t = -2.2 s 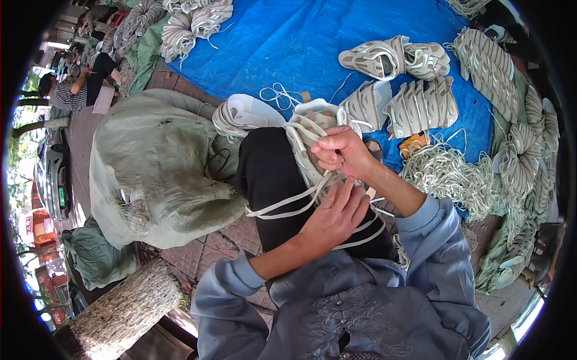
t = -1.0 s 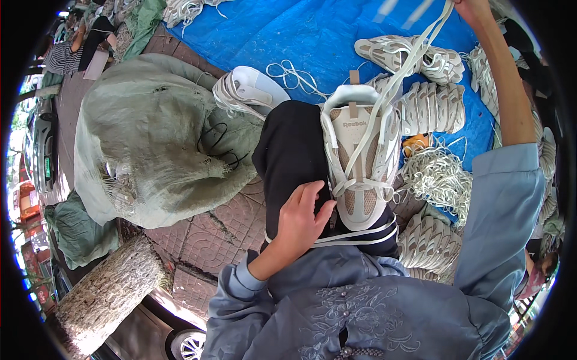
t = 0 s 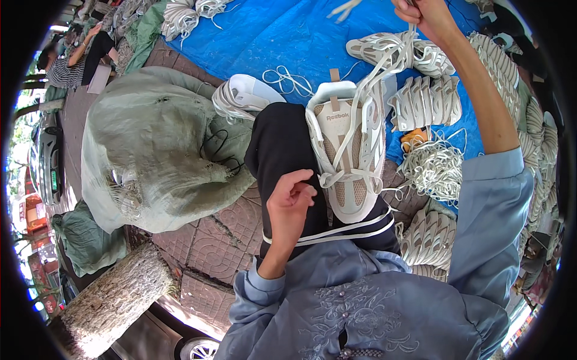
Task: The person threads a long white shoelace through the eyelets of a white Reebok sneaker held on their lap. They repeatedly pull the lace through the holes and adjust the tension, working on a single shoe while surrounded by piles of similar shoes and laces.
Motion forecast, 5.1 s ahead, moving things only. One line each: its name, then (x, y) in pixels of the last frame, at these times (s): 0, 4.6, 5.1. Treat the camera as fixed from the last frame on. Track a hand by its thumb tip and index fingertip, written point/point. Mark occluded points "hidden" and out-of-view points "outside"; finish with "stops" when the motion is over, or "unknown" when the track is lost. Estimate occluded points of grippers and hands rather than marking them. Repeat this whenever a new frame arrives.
long white shoelace: (352, 144) (364, 150) (353, 153)
left hand: (310, 188)/(310, 176) (372, 136)/(373, 110) (160, 78)/(165, 73)

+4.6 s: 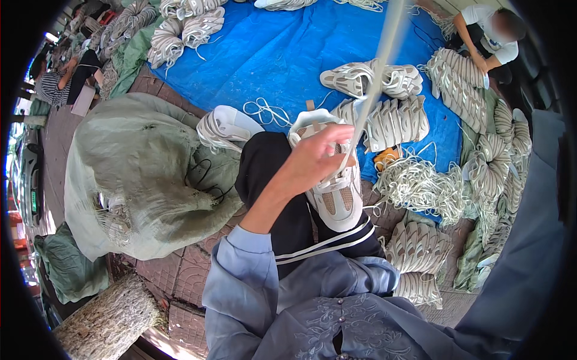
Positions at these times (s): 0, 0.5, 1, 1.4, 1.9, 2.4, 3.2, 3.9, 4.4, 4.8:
long white shoelace: (343, 166) (332, 173) (334, 174) (318, 177) (320, 181) (321, 182) (326, 178) (325, 172) (319, 171) (318, 175)
left hand: (350, 153)/(349, 132) (155, 104)/(159, 100) (78, 195)/(81, 194) (248, 187)/(249, 169) (290, 188)/(298, 177) (283, 206)/(292, 190) (262, 164)/(267, 153) (286, 95)/(288, 84) (196, 125)/(195, 116) (165, 132)/(164, 124)

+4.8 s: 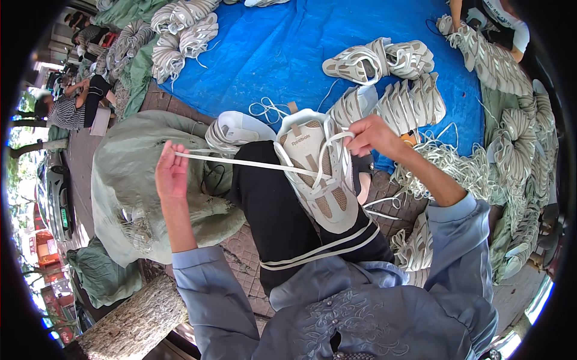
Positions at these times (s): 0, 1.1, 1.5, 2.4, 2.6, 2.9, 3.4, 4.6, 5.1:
long white shoelace: (317, 175) (334, 167) (313, 199) (311, 192) (312, 192) (312, 194) (316, 192) (310, 194) (328, 184)
left hand: (168, 150)/(168, 141) (71, 279)/(71, 274) (157, 198)/(161, 190) (299, 193)/(299, 191) (300, 193)/(300, 191) (303, 195)/(304, 193) (299, 198)/(302, 182) (309, 175)/(305, 175) (323, 173)/(321, 172)

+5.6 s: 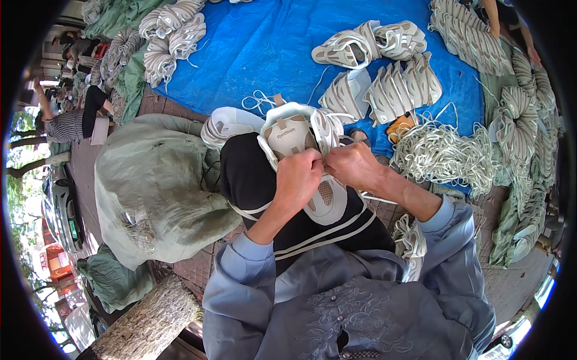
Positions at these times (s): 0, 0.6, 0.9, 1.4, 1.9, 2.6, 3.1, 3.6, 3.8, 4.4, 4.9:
long white shoelace: (323, 169) (324, 171) (293, 178) (303, 165) (299, 169) (305, 176) (304, 173) (305, 169) (307, 169) (312, 160) (307, 160)
left hand: (319, 161)/(319, 162) (310, 165)/(308, 163) (212, 140)/(213, 135) (110, 191)/(111, 191) (256, 179)/(251, 154) (294, 197)/(292, 191) (281, 176)/(284, 167) (296, 192)/(296, 179) (294, 191)/(294, 186) (290, 182)/(291, 173) (286, 178)/(285, 170)
right hand: (329, 171)/(333, 168) (324, 163)/(321, 150) (307, 183)/(302, 166) (450, 22)/(443, 22) (341, 147)/(333, 140) (323, 154)/(318, 152) (321, 161)/(315, 155) (322, 152)/(316, 148) (323, 156)/(317, 150) (360, 107)/(357, 103) (355, 69)/(348, 82)

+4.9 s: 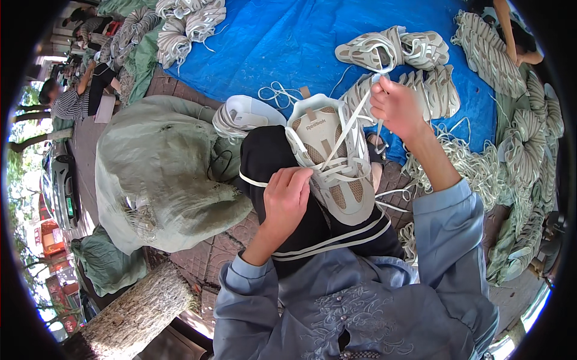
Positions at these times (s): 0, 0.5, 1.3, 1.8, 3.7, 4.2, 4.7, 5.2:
long white shoelace: (333, 162) (330, 168) (329, 168) (327, 169) (321, 169) (351, 164) (353, 165) (318, 176)
left hand: (307, 179)/(307, 170) (308, 173)/(312, 168) (309, 160)/(310, 158) (309, 159)/(312, 155) (142, 151)/(146, 141) (74, 214)/(75, 211) (114, 194)/(115, 186) (300, 169)/(301, 166)
right hand: (391, 76)/(383, 88) (357, 188)/(360, 182) (352, 202)/(357, 195) (347, 165)/(347, 161) (449, 58)/(442, 54) unknown

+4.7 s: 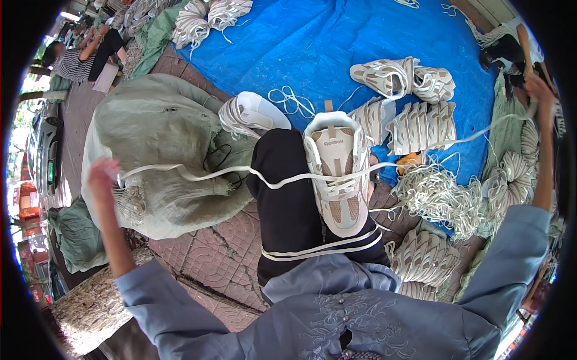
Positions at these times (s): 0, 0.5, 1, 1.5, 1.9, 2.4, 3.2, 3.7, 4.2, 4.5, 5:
white and beige Reebok sneaker: (337, 172) (327, 176) stops
long white shoelace: (338, 180) (318, 188) (319, 189) (328, 186) (335, 182) (338, 181) (332, 185) (329, 183) (330, 175) (329, 177) (330, 181)
left hand: (87, 182)/(89, 173) (301, 180)/(302, 178) (306, 194)/(309, 183) (312, 185)/(308, 186) (328, 177)/(327, 177) (335, 170)/(337, 169) (319, 184)/(317, 187) (170, 152)/(178, 143) (87, 175)/(91, 170) (166, 151)/(161, 144) (308, 187)/(312, 182)

